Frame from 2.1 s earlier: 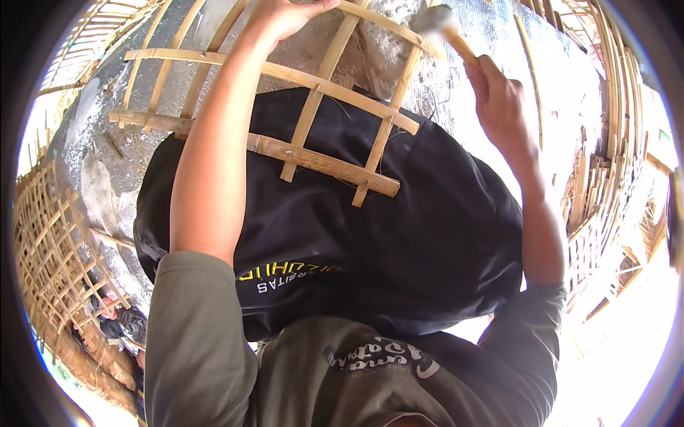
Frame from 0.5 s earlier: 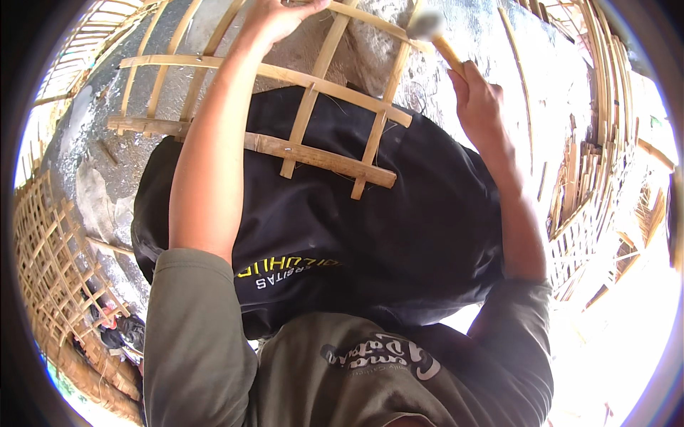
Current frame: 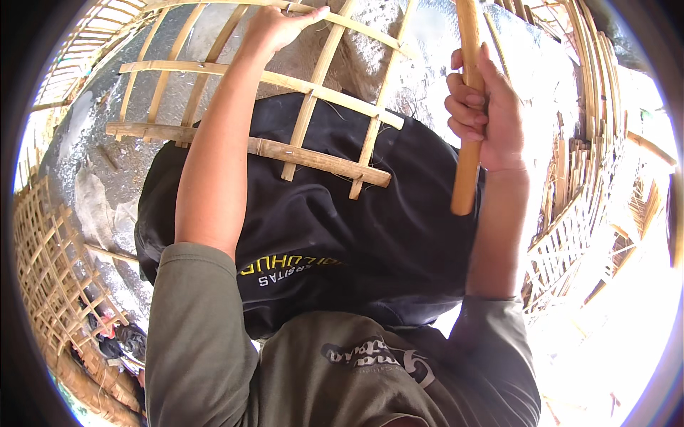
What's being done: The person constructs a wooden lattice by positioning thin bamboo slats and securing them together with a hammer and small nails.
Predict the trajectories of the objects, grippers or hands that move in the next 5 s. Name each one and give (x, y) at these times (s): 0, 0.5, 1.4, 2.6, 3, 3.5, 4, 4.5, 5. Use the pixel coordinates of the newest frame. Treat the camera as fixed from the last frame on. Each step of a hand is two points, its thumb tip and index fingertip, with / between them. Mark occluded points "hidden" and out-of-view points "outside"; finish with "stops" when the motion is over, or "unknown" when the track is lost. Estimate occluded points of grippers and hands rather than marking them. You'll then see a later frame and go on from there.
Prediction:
hammer with wooden handle: (472, 75) (427, 100) (426, 101) (442, 95) (451, 94) (446, 92) (437, 91) (442, 80) (439, 83)
right hand: (478, 48)/(458, 67) (431, 79)/(422, 91) (430, 81)/(421, 95) (440, 76)/(430, 92) (443, 79)/(433, 93) (445, 71)/(432, 86) (441, 74)/(430, 88) (436, 63)/(425, 80) (433, 68)/(423, 85)

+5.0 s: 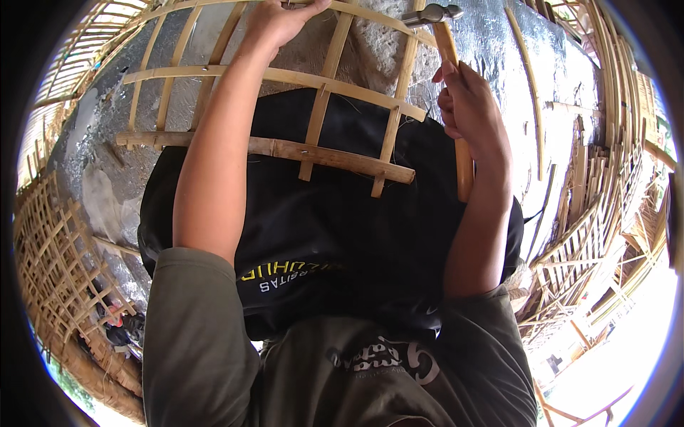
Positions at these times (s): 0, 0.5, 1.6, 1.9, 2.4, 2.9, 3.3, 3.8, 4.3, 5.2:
hammer with wooden handle: (454, 81) (472, 79) (454, 79) (446, 73) (447, 71) (446, 70) (481, 58) (454, 63) (468, 55) (451, 62)
right hand: (449, 64)/(437, 82) (459, 63)/(448, 81) (448, 65)/(450, 81) (448, 66)/(450, 75) (448, 63)/(450, 75) (436, 66)/(442, 75) (465, 52)/(464, 67) (450, 54)/(450, 69) (455, 48)/(453, 62) (447, 52)/(452, 63)

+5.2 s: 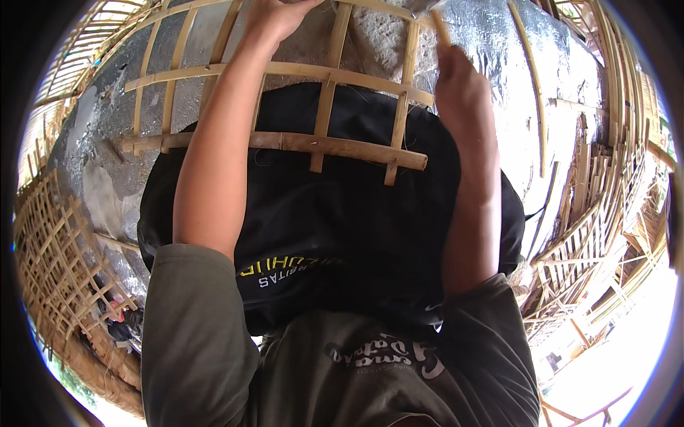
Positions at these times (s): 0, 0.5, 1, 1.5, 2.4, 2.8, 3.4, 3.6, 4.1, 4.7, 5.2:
bamboo slat lattice: (292, 44) (285, 43) (291, 44) (287, 42) (287, 43) (289, 41) (284, 44) (285, 42) (289, 41) (289, 28) outside
hammer with wooden handle: (449, 56) (451, 53) (483, 38) (446, 54) (470, 35) (470, 39) (465, 36) (442, 55) (450, 51) (488, 70) (478, 99)
left hand: outside outside outside outside outside outside outside outside outside outside/(304, 16) outside
right hand: (445, 45)/(450, 56) (445, 48)/(449, 63) (463, 39)/(463, 55) (442, 49)/(448, 63) (452, 42)/(456, 61) (449, 44)/(450, 59) (461, 39)/(460, 61) (439, 46)/(445, 60) (446, 49)/(450, 65) (480, 78)/(497, 88) (511, 147)/(540, 130)

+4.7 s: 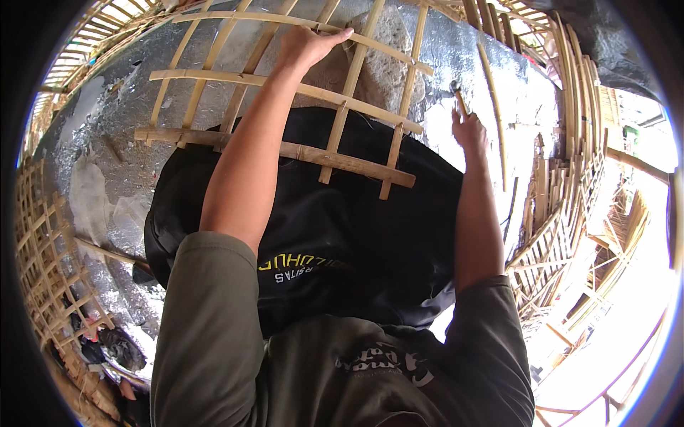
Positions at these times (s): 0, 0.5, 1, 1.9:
bamboo slat lattice: (309, 58) (340, 32) (485, 9) (443, 67)
hammer with wooden handle: (463, 107) (455, 130) stops
left hand: (357, 36)/(322, 50) (426, 34)/(384, 33) (614, 71)/(542, 39) unknown
right hand: (456, 114)/(469, 122) (483, 165)/(505, 151) (462, 259)/(492, 247) (489, 292)/(500, 288)

